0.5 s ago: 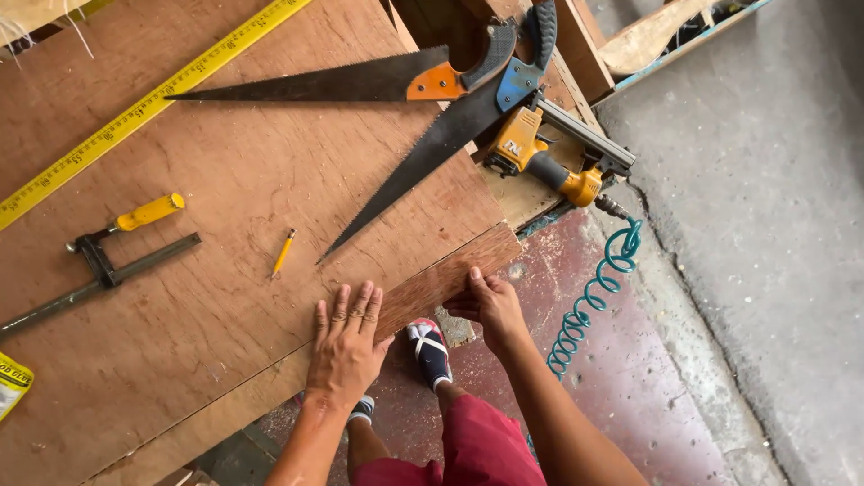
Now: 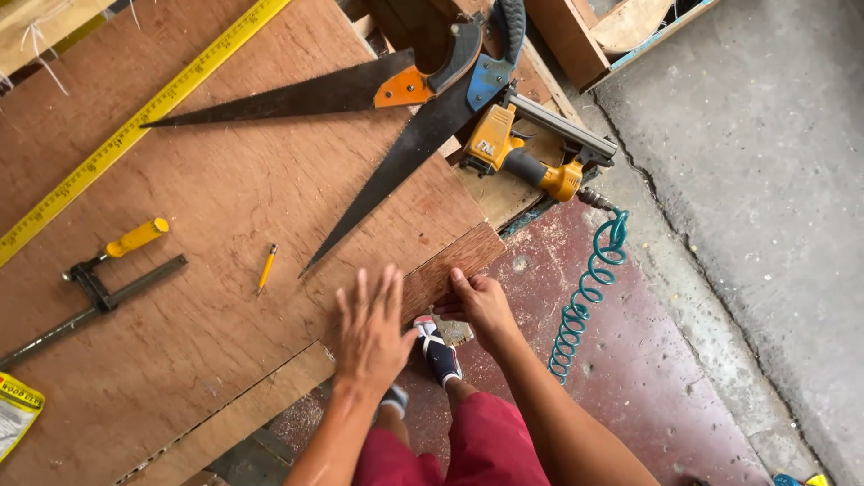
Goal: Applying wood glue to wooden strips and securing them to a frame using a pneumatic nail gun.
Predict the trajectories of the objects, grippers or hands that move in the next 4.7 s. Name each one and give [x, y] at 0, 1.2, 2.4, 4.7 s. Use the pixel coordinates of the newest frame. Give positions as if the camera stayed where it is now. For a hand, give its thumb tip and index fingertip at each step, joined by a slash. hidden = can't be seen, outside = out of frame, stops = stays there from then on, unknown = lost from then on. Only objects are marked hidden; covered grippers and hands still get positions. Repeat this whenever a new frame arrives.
yellow pneumatic nail gun: [520, 153] [553, 175] [532, 216] hidden
short dark wooden strip: [429, 281] [415, 295] [403, 298] hidden
left hand: [418, 328]/[396, 271] [431, 307]/[417, 258] [415, 299]/[414, 256] outside
right hand: [454, 270]/[444, 296] [550, 212]/[564, 177] [555, 229]/[543, 215] unknown

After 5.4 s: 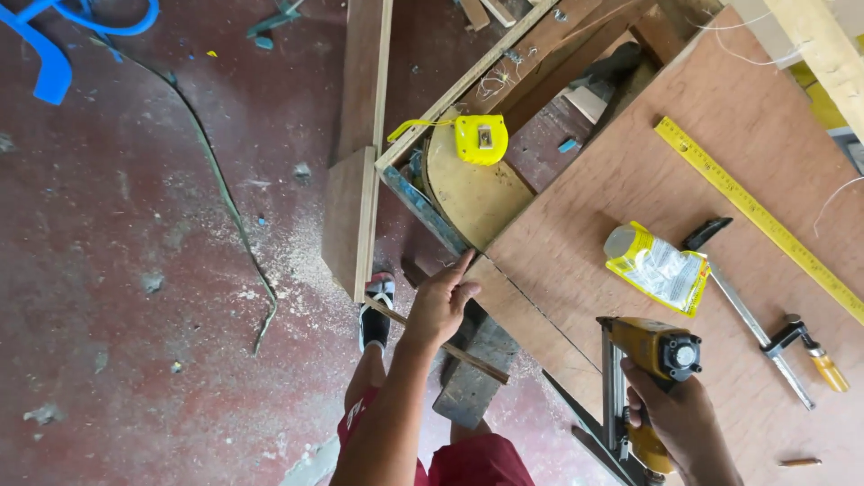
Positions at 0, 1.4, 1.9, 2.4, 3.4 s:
yellow pneumatic nail gun: [648, 371] [633, 342] hidden hidden [553, 282]
long light wooden strip: [543, 340] [561, 355] [545, 342] [530, 330] [588, 378]
right hand: [624, 367]/[634, 388] [607, 351]/[624, 349] unknown

